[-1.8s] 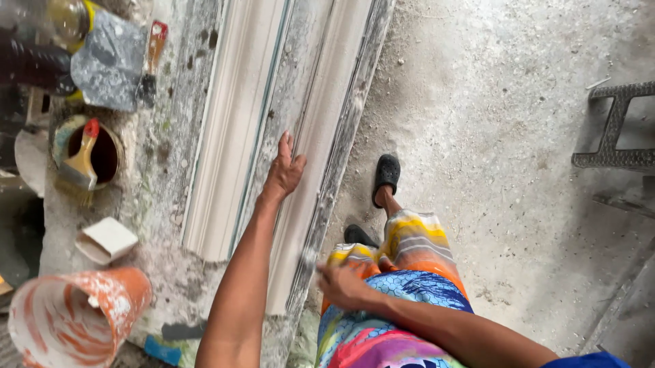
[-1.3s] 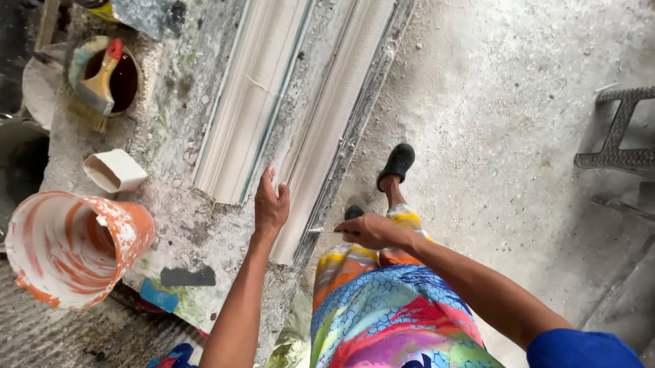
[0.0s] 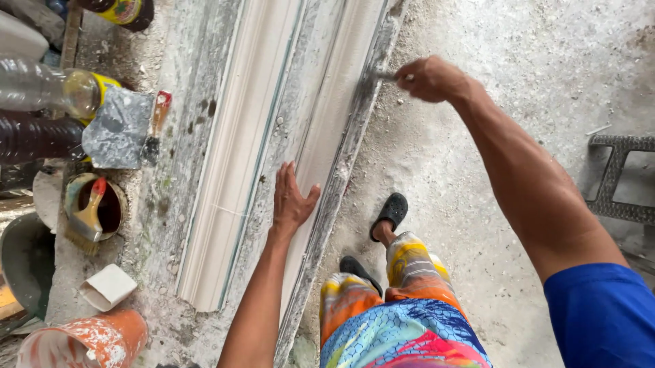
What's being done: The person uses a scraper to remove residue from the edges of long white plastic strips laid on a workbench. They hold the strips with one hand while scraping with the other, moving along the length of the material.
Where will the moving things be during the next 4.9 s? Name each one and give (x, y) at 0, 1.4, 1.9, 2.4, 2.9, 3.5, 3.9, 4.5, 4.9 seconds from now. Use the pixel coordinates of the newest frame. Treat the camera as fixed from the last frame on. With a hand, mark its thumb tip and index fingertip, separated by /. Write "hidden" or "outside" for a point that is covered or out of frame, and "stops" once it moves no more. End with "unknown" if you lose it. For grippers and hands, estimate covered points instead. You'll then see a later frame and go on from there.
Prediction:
metal scraper with black and yellow handle: (389, 77) (412, 43) (408, 59) (417, 73) (425, 67) (375, 47) (382, 24) outside (383, 57)
left hand: (318, 187)/(290, 162) (336, 27)/(318, 23) outside outside stops
right hand: (402, 99)/(394, 103) (412, 37)/(403, 36) (406, 53)/(408, 54) (413, 76)/(421, 73) (427, 76)/(427, 70) (374, 47)/(384, 43) (378, 22)/(390, 19) outside (391, 54)/(381, 65)

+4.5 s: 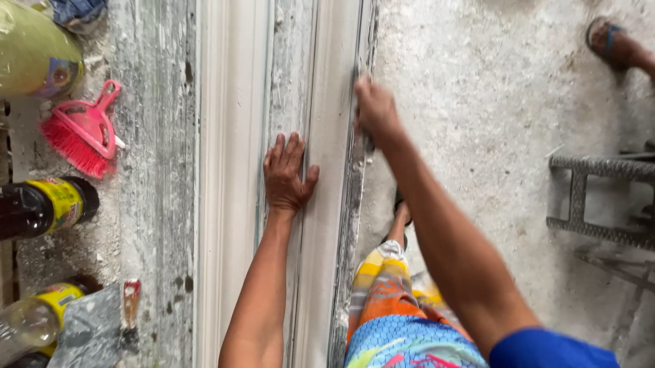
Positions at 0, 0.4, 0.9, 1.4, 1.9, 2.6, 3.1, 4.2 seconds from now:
metal scraper with black and yellow handle: (361, 102) (357, 200) (380, 116) (389, 156) (395, 97) (395, 176) (423, 60) (384, 117)
right hand: (360, 86)/(352, 104) (365, 199)/(356, 207) (385, 119)/(387, 137) (394, 160)/(396, 175) (394, 102)/(391, 112) (395, 177)/(396, 185) (421, 67)/(426, 52) (391, 125)/(384, 130)

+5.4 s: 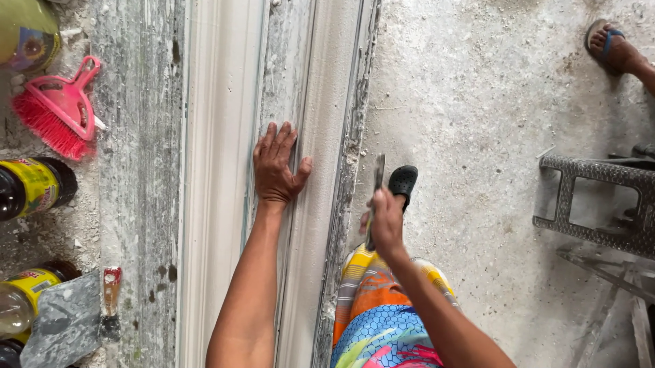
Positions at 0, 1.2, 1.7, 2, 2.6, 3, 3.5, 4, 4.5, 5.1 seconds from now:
metal scraper with black and yellow handle: (377, 192) (354, 107) (360, 66) (353, 94) (364, 49) outside (359, 146) (363, 152) (363, 148) (372, 71)
left hand: (306, 157)/(294, 132) (306, 158)/(293, 133) (306, 157)/(292, 133) (306, 160)/(292, 135) (307, 157)/(292, 130) (310, 157)/(295, 130) (311, 159)/(296, 133) (311, 157)/(296, 132) (312, 155)/(296, 131) (316, 84)/(298, 57)
right hand: (376, 193)/(368, 193) (354, 112)/(354, 99) (358, 60)/(353, 70) (357, 83)/(351, 107) (369, 41)/(365, 64) outside (363, 146)/(354, 151) (370, 146)/(363, 156) (368, 145)/(360, 152) (380, 64)/(372, 71)

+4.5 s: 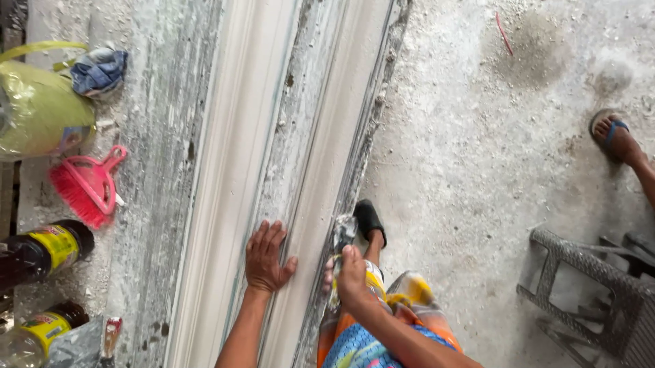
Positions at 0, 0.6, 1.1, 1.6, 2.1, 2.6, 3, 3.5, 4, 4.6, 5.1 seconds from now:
metal scraper with black and yellow handle: (342, 247) (355, 191) (360, 161) (374, 131) (371, 139) (388, 47) (382, 62) (366, 123) (367, 114) (381, 56) outside
left hand: (293, 255)/(283, 230) (302, 203)/(290, 178) (332, 79)/(322, 51) (335, 74)/(324, 48) (335, 79)/(324, 53) stops
right hand: (346, 246)/(339, 250) (362, 187)/(355, 191) (368, 159)/(357, 168) (381, 130)/(370, 139) (371, 137)/(365, 150) (387, 33)/(375, 49) (384, 59)/(380, 79) (360, 129)/(371, 115) (370, 104)/(370, 100) (379, 51)/(385, 45) outside

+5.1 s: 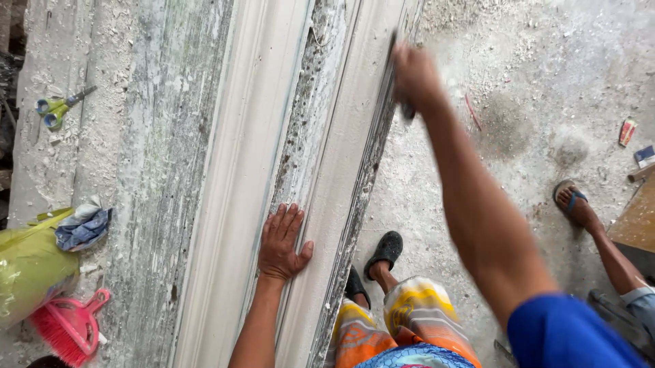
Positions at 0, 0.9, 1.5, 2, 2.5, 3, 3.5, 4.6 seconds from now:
metal scraper with black and yellow handle: (398, 66) (368, 208) (372, 204) (405, 92) (397, 85) (362, 198) (411, 16) outside
left hand: (310, 242)/(300, 213) (310, 244)/(301, 215) (310, 245)/(301, 217) (310, 244)/(301, 216) (309, 246)/(302, 218) (308, 245)/(300, 217) (308, 242)/(299, 214) (358, 58)/(344, 32)
right hand: (397, 51)/(392, 71) (380, 198)/(370, 203) (385, 191)/(374, 189) (411, 78)/(397, 85) (394, 70)/(389, 85) (358, 200)/(363, 190) outside/(411, 15) outside

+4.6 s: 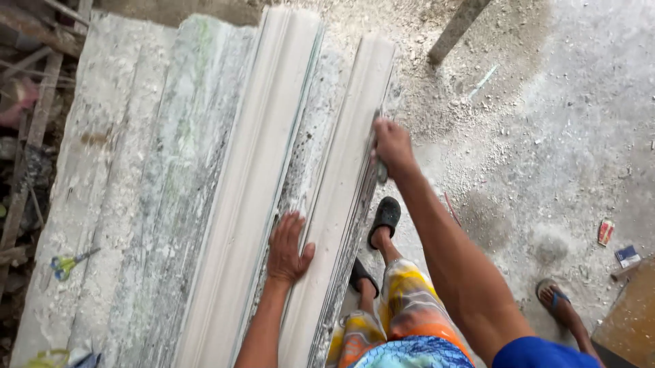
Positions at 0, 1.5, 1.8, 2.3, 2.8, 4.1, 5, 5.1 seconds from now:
metal scraper with black and yellow handle: (380, 141) (420, 91) (389, 163) (402, 232) (337, 260) (370, 236) (355, 258) (368, 208)
right hand: (378, 121)/(373, 136) (414, 66)/(416, 65) (393, 162)/(396, 159) (392, 216)/(396, 195) (334, 258)/(347, 244) (375, 226)/(368, 227) (359, 246)/(352, 249) (370, 200)/(362, 206)

